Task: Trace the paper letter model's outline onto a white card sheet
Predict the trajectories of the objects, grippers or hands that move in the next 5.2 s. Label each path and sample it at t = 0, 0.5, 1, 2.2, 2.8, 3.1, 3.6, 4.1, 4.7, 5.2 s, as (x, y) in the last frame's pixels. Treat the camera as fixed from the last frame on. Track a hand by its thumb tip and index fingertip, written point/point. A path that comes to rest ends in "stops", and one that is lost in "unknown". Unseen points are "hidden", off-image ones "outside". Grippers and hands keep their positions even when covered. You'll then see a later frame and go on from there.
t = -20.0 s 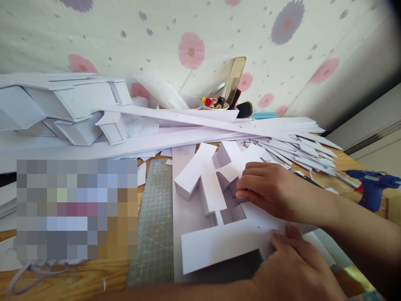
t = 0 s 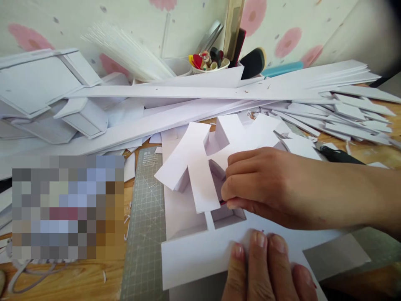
red and black pencil: (223, 203) hidden hidden hidden hidden hidden hidden hidden (248, 151) (174, 193)
right hand: (231, 199)/(239, 207) (220, 168)/(224, 173) (217, 169)/(224, 173) (220, 167)/(225, 173) (226, 172)/(228, 181) (229, 175)/(231, 184) (239, 179)/(244, 189) (236, 180)/(239, 187) (256, 158)/(242, 162) (156, 190)/(183, 198)

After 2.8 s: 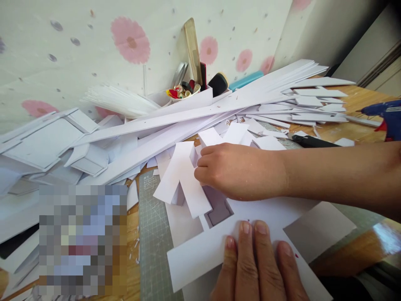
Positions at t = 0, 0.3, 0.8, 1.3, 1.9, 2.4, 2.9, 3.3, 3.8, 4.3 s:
red and black pencil: hidden hidden hidden hidden (214, 160) (161, 203) (164, 227) (169, 233) (165, 255) (156, 224)
left hand: (283, 257)/(281, 248) (280, 260)/(283, 247) (279, 269)/(284, 250) (280, 264)/(283, 249) (273, 254)/(276, 245) (287, 260)/(277, 243) (282, 255)/(269, 236) (284, 258)/(272, 241) (286, 264)/(280, 243) (280, 256)/(278, 241)
right hand: (209, 179)/(214, 186) (212, 181)/(217, 188) (220, 182)/(225, 189) (218, 183)/(223, 189) (222, 163)/(211, 169) (149, 203)/(170, 205) (165, 236)/(177, 236) (172, 237)/(181, 236) (172, 240)/(180, 257) (163, 230)/(166, 237)

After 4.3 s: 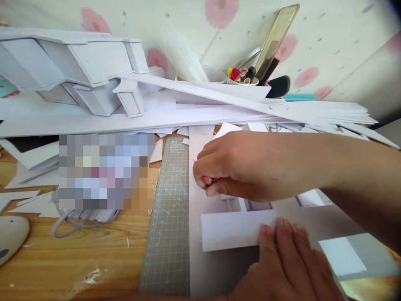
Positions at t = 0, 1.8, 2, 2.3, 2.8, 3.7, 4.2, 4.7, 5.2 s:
red and black pencil: (207, 181) hidden hidden (233, 157) (224, 167) (209, 168) (200, 169) hidden hidden
right hand: (213, 188)/(217, 196) (217, 180)/(222, 188) (218, 181)/(222, 189) (230, 163)/(226, 171) (225, 169)/(220, 174) (214, 185)/(212, 192) (200, 174)/(196, 179) (194, 177)/(198, 184) (211, 183)/(210, 191)

